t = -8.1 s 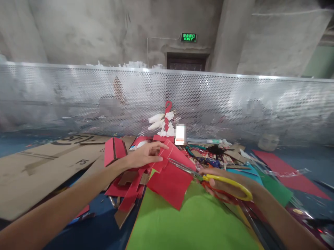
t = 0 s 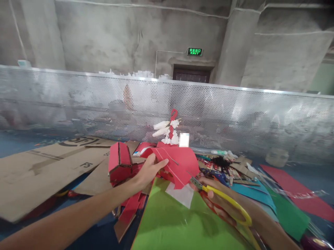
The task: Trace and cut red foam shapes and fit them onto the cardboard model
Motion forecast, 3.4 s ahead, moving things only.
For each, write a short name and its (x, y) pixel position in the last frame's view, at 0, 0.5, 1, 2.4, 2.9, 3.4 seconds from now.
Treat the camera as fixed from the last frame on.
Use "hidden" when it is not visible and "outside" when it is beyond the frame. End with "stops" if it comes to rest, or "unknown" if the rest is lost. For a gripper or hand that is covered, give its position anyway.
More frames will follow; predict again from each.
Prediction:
red foam sheet with traced outlines: (176, 163) (170, 155) (172, 159) stops

